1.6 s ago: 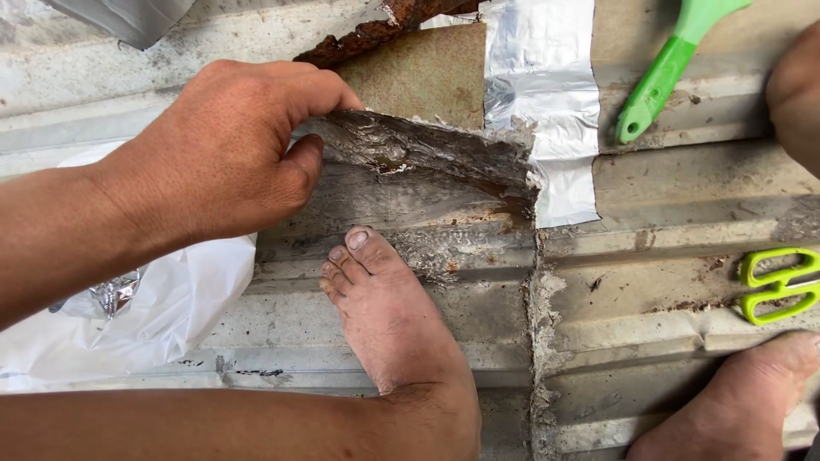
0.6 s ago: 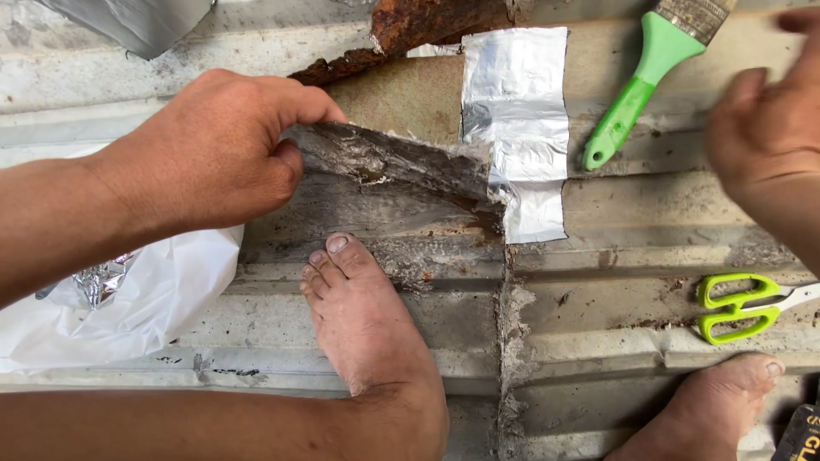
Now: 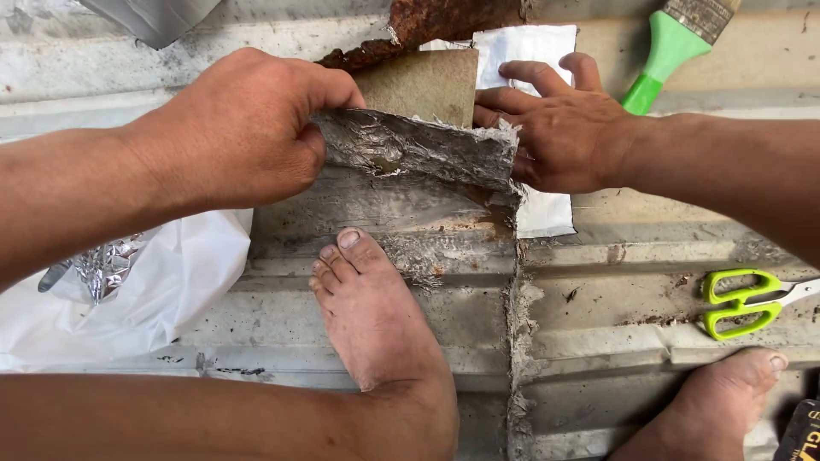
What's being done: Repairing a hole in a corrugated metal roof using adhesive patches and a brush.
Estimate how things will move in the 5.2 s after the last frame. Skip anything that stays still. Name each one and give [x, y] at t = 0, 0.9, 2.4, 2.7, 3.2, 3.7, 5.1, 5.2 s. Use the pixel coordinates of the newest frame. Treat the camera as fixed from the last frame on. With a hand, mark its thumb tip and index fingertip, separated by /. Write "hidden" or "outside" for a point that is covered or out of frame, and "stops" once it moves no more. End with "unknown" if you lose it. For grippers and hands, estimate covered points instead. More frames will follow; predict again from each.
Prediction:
gray sealant-crusted roof sheet flap with a hole: [413, 150] [413, 153] [444, 156] [441, 155] [442, 151] [441, 151] [436, 131] [444, 131]
roof sheet flap with rusty underside: [436, 18] [436, 18] [436, 18] [436, 18] [436, 18] [436, 18] [450, 19] [452, 21]
flat olive-tan patch sheet: [420, 87] [424, 87] [456, 89] [454, 89] [454, 82] [452, 83] [463, 69] [463, 69]
left hand: [312, 146]/[365, 129] [305, 139]/[358, 118] [336, 138]/[378, 124] [334, 139]/[375, 126] [335, 135]/[372, 124] [337, 135]/[376, 115] [386, 111]/[369, 84] [384, 114]/[366, 93]
right hand: [523, 172]/[480, 127] [530, 191]/[542, 187] [546, 149]/[493, 124] [542, 174]/[499, 127] [531, 172]/[497, 129] [543, 156]/[480, 105] [519, 39]/[525, 59] unknown

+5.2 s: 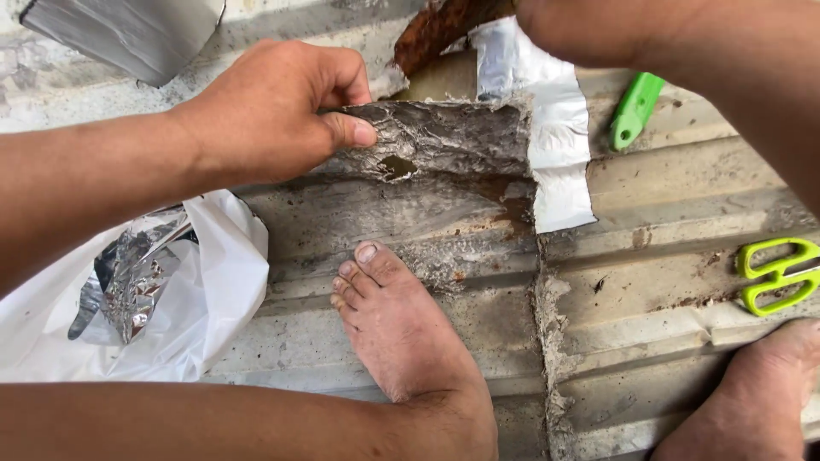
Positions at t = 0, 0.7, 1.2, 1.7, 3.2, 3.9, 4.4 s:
gray sealant-crusted roof sheet flap with a hole: [429, 141] [417, 124] [417, 111] [417, 138] [444, 124] [427, 135] [401, 139]
roof sheet flap with rusty underside: [421, 35] [439, 51] [436, 22] [427, 15] stops
left hand: [369, 131]/[349, 113] [367, 119]/[352, 97] [367, 105]/[349, 86] [371, 125]/[340, 114] [386, 209]/[322, 126] [332, 240]/[335, 122] [323, 223]/[329, 125]

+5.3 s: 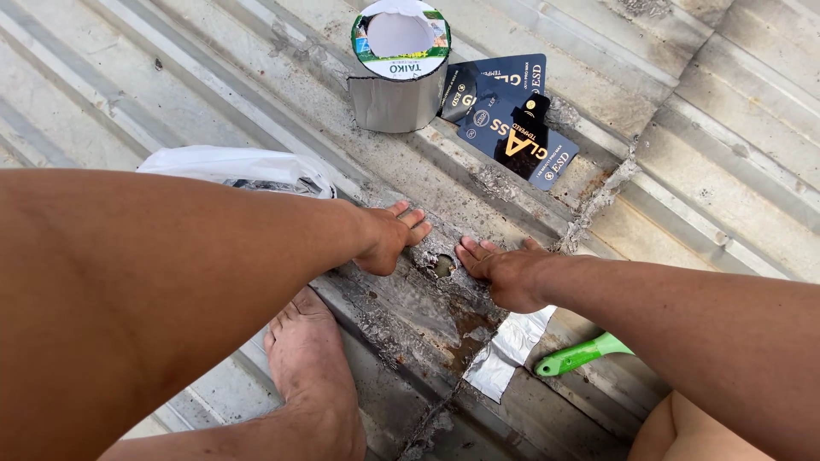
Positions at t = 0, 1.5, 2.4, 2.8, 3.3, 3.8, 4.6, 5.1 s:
gray sealant-crusted roof sheet flap with a hole: [454, 261] [455, 256] [468, 266] [465, 267] [462, 268] [471, 266] [453, 277] [453, 298]
left hand: [378, 258]/[429, 224] [379, 244]/[426, 222] [384, 237]/[427, 223] [387, 230]/[426, 222] [388, 226]/[427, 222] [391, 232]/[431, 221] [413, 249]/[433, 233] [403, 257]/[433, 246]
right hand: [500, 287]/[454, 252] [507, 295]/[463, 261] [665, 318]/[679, 260] [657, 311]/[665, 277] [672, 293]/[669, 280] [511, 298]/[502, 299] [473, 291]/[467, 281] [475, 283]/[474, 296]

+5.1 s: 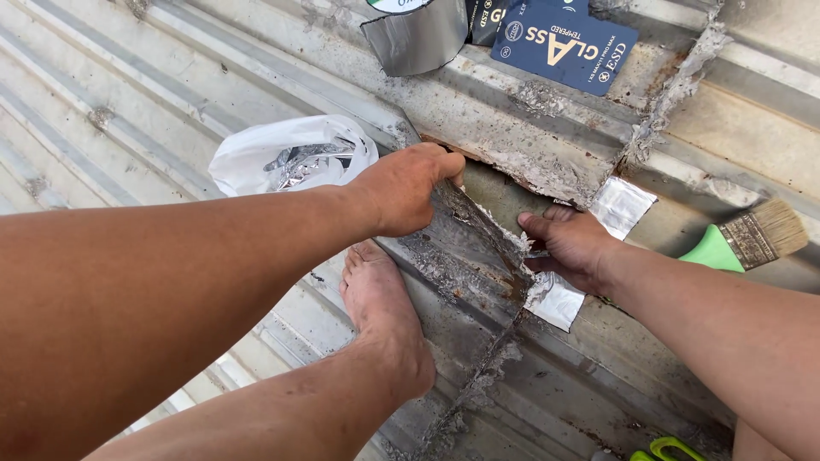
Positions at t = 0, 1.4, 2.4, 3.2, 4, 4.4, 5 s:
gray sealant-crusted roof sheet flap with a hole: [484, 233] [484, 233] [480, 220] [485, 218] [489, 214] [487, 220] [479, 227]
flat olive-tan patch sheet: [502, 199] [500, 190] [494, 186] [495, 184] [499, 184] [495, 186] [490, 187]
left hand: [425, 200]/[454, 183] [416, 205]/[454, 183] [421, 206]/[453, 174] [419, 210]/[454, 178] [422, 209]/[456, 172] [424, 212]/[460, 176] [419, 224]/[451, 184]
right hand: [519, 216]/[523, 231] [508, 205]/[515, 225] [506, 194]/[513, 214] [510, 208]/[513, 213] [504, 216]/[505, 210] [507, 214]/[502, 219] [599, 212]/[579, 178]

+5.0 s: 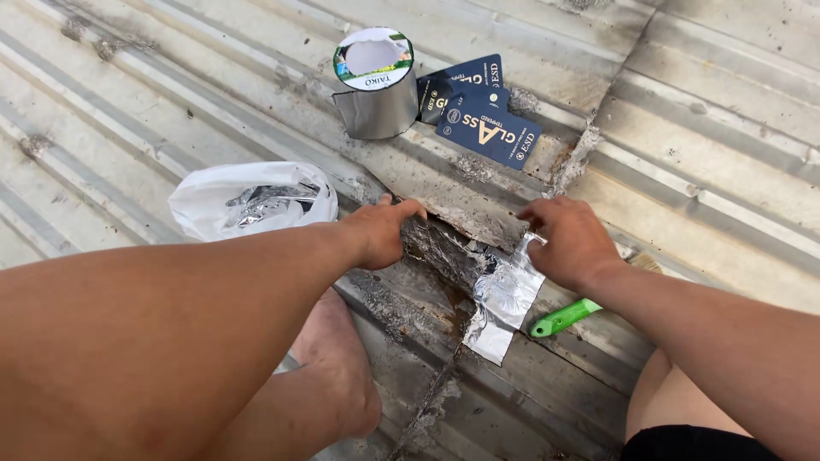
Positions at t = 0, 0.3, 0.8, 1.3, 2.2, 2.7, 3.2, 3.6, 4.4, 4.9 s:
gray sealant-crusted roof sheet flap with a hole: [448, 254] [475, 242] [459, 245] [458, 241] [456, 237] [458, 230] [474, 226] [466, 229] [457, 232] [440, 242]
roof sheet flap with rusty underside: [502, 224] [511, 201] [515, 179] [521, 172] [519, 166] [516, 187] stops
flat olive-tan patch sheet: [460, 220] [460, 219] [458, 218] [458, 218] [458, 218] [460, 211] [461, 204] [462, 199] [458, 202] [464, 207]
left hand: [398, 248]/[427, 217] [406, 237]/[431, 221] [390, 247]/[434, 197] [387, 243]/[433, 191] [385, 238]/[437, 193] [395, 234]/[438, 194] [410, 232]/[448, 186] [407, 234]/[444, 188] [414, 227]/[437, 197] [389, 222]/[420, 203]
right hand: [541, 248]/[526, 221] [530, 225]/[521, 210] [533, 186]/[533, 175] [536, 172]/[532, 142] [537, 159]/[535, 131] [532, 199]/[554, 173] [499, 190]/[490, 203] [489, 190]/[483, 206] [483, 207]/[487, 218] [484, 284]/[478, 292]

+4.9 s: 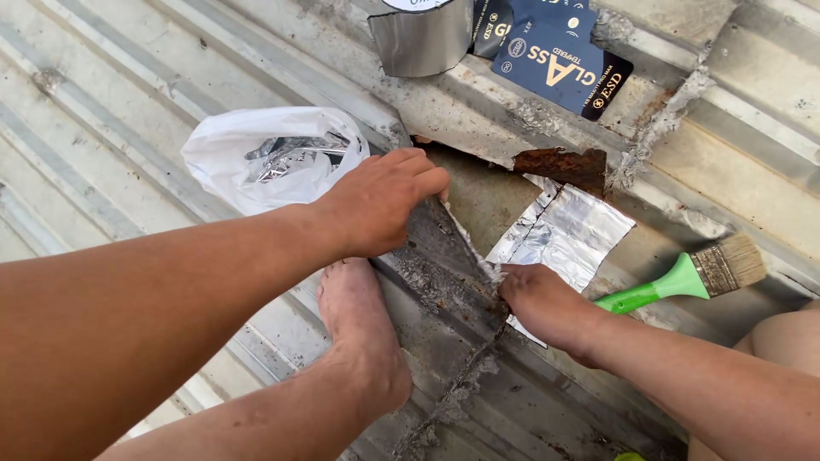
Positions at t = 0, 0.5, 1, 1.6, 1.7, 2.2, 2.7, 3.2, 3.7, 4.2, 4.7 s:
gray sealant-crusted roof sheet flap with a hole: [459, 243] [468, 238] [469, 246] [485, 240] [488, 241] [492, 245] [517, 226] [511, 238] [496, 237] [507, 235] [506, 234]
flat olive-tan patch sheet: [489, 202] [492, 192] [488, 200] [498, 203] [502, 202] [502, 205] [526, 206] [517, 227] [502, 230] [515, 228] [512, 228]
left hand: [400, 217]/[437, 197] [403, 215]/[441, 196] [404, 217]/[444, 198] [424, 222]/[462, 192] [426, 225]/[468, 191] [437, 225]/[467, 152] [246, 250]/[291, 169] [279, 210]/[333, 111] [211, 195]/[283, 85] [183, 192]/[295, 81] [190, 183]/[290, 76]
right hand: [507, 281]/[499, 287] [504, 223]/[505, 235] [498, 227]/[500, 237] [502, 242]/[501, 238] [502, 245]/[500, 242] [505, 241]/[503, 239] [535, 231]/[527, 231] [529, 247]/[520, 247] [536, 248]/[536, 242] [525, 241]/[518, 242] [526, 239]/[520, 243]

